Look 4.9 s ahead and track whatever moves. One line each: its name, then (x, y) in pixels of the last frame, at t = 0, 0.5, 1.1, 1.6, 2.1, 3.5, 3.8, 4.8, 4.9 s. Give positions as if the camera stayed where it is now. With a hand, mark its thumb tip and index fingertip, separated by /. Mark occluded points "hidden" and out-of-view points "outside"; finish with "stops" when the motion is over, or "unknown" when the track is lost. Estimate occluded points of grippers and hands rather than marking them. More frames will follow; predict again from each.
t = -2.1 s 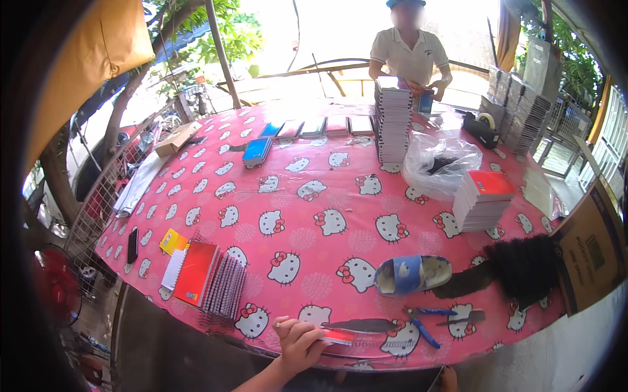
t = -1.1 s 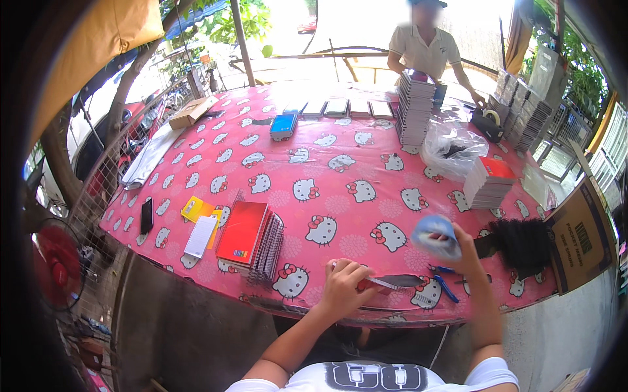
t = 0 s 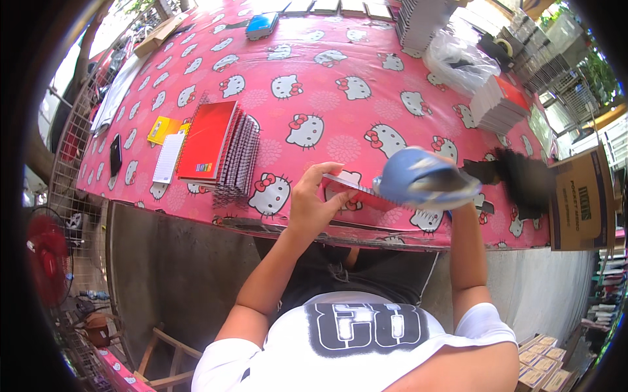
blue slide sandal: (424, 179) (364, 167) (470, 152) stops
blue-handled cutting pliers: (455, 196) (455, 196) (455, 196) (448, 195) (369, 211) (445, 199) stops
red spiral notebook: (361, 194) (371, 192) (362, 193) (350, 160) (337, 173) (211, 137) (206, 133) stops
left hand: (353, 192)/(341, 165) (331, 185)/(330, 165) (342, 193)/(343, 174) (346, 187)/(340, 182) (338, 200)/(337, 193) (175, 164)/(181, 149) (195, 204)/(184, 168) (491, 90)/(486, 82) (492, 89)/(485, 81)
right hand: (405, 189)/(405, 167) (387, 173)/(385, 156) (366, 223)/(362, 180) (445, 205)/(460, 185) (371, 230)/(379, 199) (220, 117)/(232, 91) (435, 65)/(451, 56) (516, 94)/(510, 101) (518, 94)/(511, 101)

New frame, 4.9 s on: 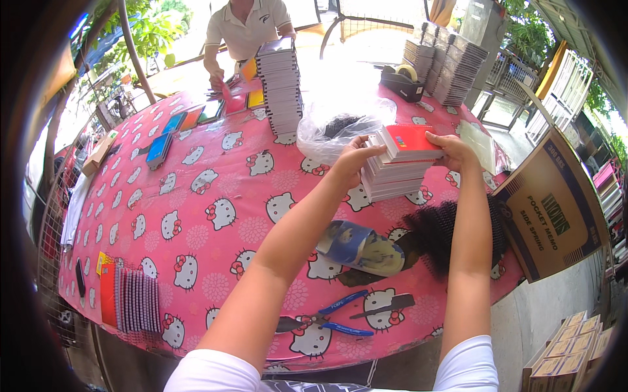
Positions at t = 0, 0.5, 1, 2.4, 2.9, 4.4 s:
batch of unbound red notebooks: (408, 143) (416, 139) (390, 154) (209, 313) stops
batch of unbound red notebooks: (394, 171) (394, 171) (394, 171) (398, 155) (410, 154) (212, 291)
left hand: (384, 146)/(377, 137) (386, 135)/(380, 119) (376, 155)/(341, 114) (361, 142)/(354, 173) (406, 127)/(386, 145) (199, 294)/(181, 270)
right hand: (426, 131)/(423, 142) (434, 135)/(434, 133) (404, 156)/(423, 128) (416, 141)/(426, 152) (421, 146)/(426, 154) (299, 143)/(322, 130)

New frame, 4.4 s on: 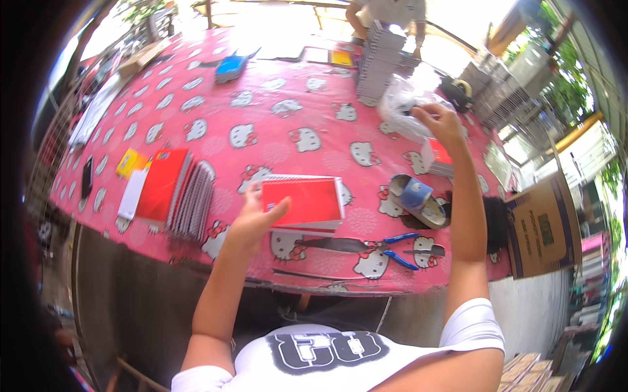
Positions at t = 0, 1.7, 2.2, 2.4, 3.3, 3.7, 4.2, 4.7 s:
red spiral notebook: hidden hidden (310, 182) (290, 171) (300, 130) (309, 167) (312, 173) (322, 171)
batch of unbound red notebooks: (302, 201) (314, 223) stops
batch of unbound red notebooks: (439, 157) (308, 178) (318, 200) stops
left hand: (288, 200)/(256, 178) (293, 159)/(269, 147) (223, 154)/(242, 151) (231, 177)/(242, 166) (253, 149)/(256, 139) (281, 163)/(278, 126) (312, 167)/(309, 149) (336, 164)/(333, 149)
right hand: (412, 112)/(421, 110) (337, 171)/(354, 156) (285, 200)/(260, 185) (287, 197)/(267, 186) (304, 152)/(289, 132) (347, 171)/(358, 142) (370, 187)/(373, 170) (472, 197)/(471, 190)

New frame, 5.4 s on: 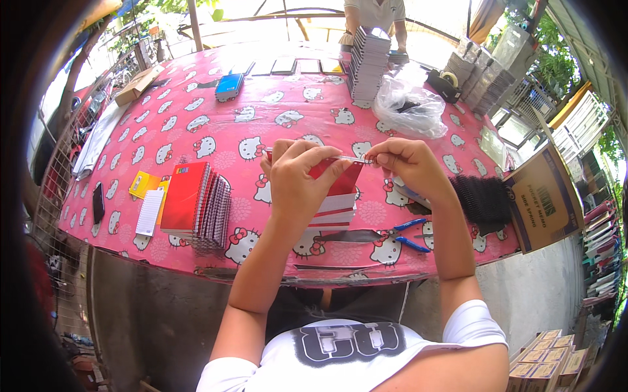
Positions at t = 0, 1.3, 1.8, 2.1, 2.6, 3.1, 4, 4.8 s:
blue slide sandal: (412, 193) (412, 193) (412, 193) (412, 193) hidden hidden (444, 129) (386, 112)
black spiral binding coil: (373, 162) (373, 157) (374, 160) (373, 160) (368, 155) (369, 158) (388, 175) (348, 157)
left hand: (347, 164)/(337, 157) (348, 161)/(340, 152) (349, 162)/(341, 154) (349, 162)/(342, 155) (340, 161)/(341, 152) (339, 161)/(343, 155) (344, 170)/(332, 155) (312, 158)/(298, 138)
right hand: (375, 164)/(368, 153) (363, 162)/(360, 150) (367, 161)/(361, 153) (368, 162)/(361, 152) (362, 157)/(364, 143) (355, 160)/(364, 154) (424, 155)/(426, 133) (377, 142)/(367, 117)

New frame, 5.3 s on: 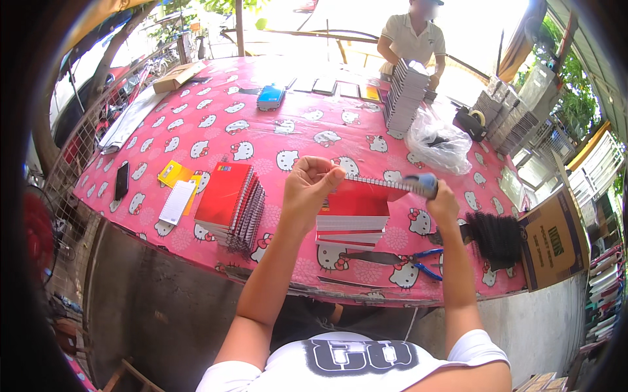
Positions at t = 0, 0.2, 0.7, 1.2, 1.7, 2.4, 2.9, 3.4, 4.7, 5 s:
blue slide sandal: (420, 186) (417, 212) stops
blue-handled cutting pliers: (420, 261) (420, 261) (425, 266) (381, 246) (372, 248) (410, 270) stops
red spiral notebook: (363, 193) (362, 186) (354, 200) (352, 201) (353, 201) (228, 194) stops
red spiral notebook: hidden hidden hidden hidden hidden (343, 198) (343, 198) (339, 197) (373, 192) (372, 192)
black spiral binding coil: (371, 181) (368, 167) (369, 204) (367, 202) (367, 202) (247, 199) stops
left hand: (340, 170)/(334, 158) (341, 162)/(337, 160) (365, 222)/(359, 208) (358, 230)/(353, 224) (353, 231)/(353, 223) (190, 203)/(188, 198) (212, 208)/(207, 192) (280, 195)/(278, 179) (361, 186)/(358, 175) (364, 187)/(361, 176)
right hand: (429, 200)/(434, 185) (431, 223)/(436, 203) (418, 277)/(426, 258) (374, 263)/(386, 236) (370, 258)/(380, 235) (401, 264)/(409, 244) (332, 218)/(317, 210) (336, 207)/(319, 203) (472, 268)/(478, 267) (485, 258)/(488, 258)

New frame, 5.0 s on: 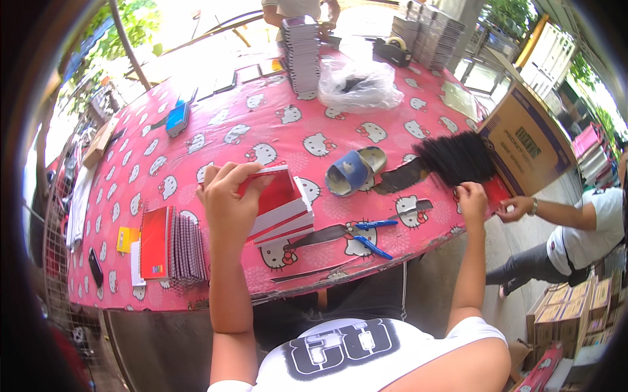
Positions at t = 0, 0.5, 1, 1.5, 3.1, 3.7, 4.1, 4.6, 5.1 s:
blue slide sandal: (356, 171) (356, 171) (356, 171) (356, 171) (329, 119) (304, 108) (347, 155) (333, 171) (333, 171)
blue-handled cutting pliers: (366, 234) (366, 234) (366, 234) (366, 234) (366, 234) (366, 234) (366, 234) (345, 239) (322, 247)
red spiral notebook: (257, 187) (249, 187) (251, 189) (253, 188) (265, 185) (253, 189) (228, 191) (250, 220) (225, 263)
black spiral binding coil: hidden hidden (321, 158) (313, 161) (321, 158) (279, 161) (255, 161) (280, 201) (267, 232)
left hand: (266, 177)/(257, 167) (276, 168)/(264, 160) (279, 170)/(267, 164) (277, 171)/(264, 161) (281, 172)/(262, 160) (239, 177)/(224, 157) (240, 172)/(228, 166) (285, 224)/(272, 225) (267, 251)/(255, 253)
right hand: (455, 187)/(459, 185) (410, 144)/(414, 143) (315, 162)/(309, 149) (301, 158)/(301, 154) (331, 139)/(314, 120) (298, 140)/(278, 116) (365, 164)/(365, 144) (343, 251)/(343, 223) (330, 258)/(327, 239)

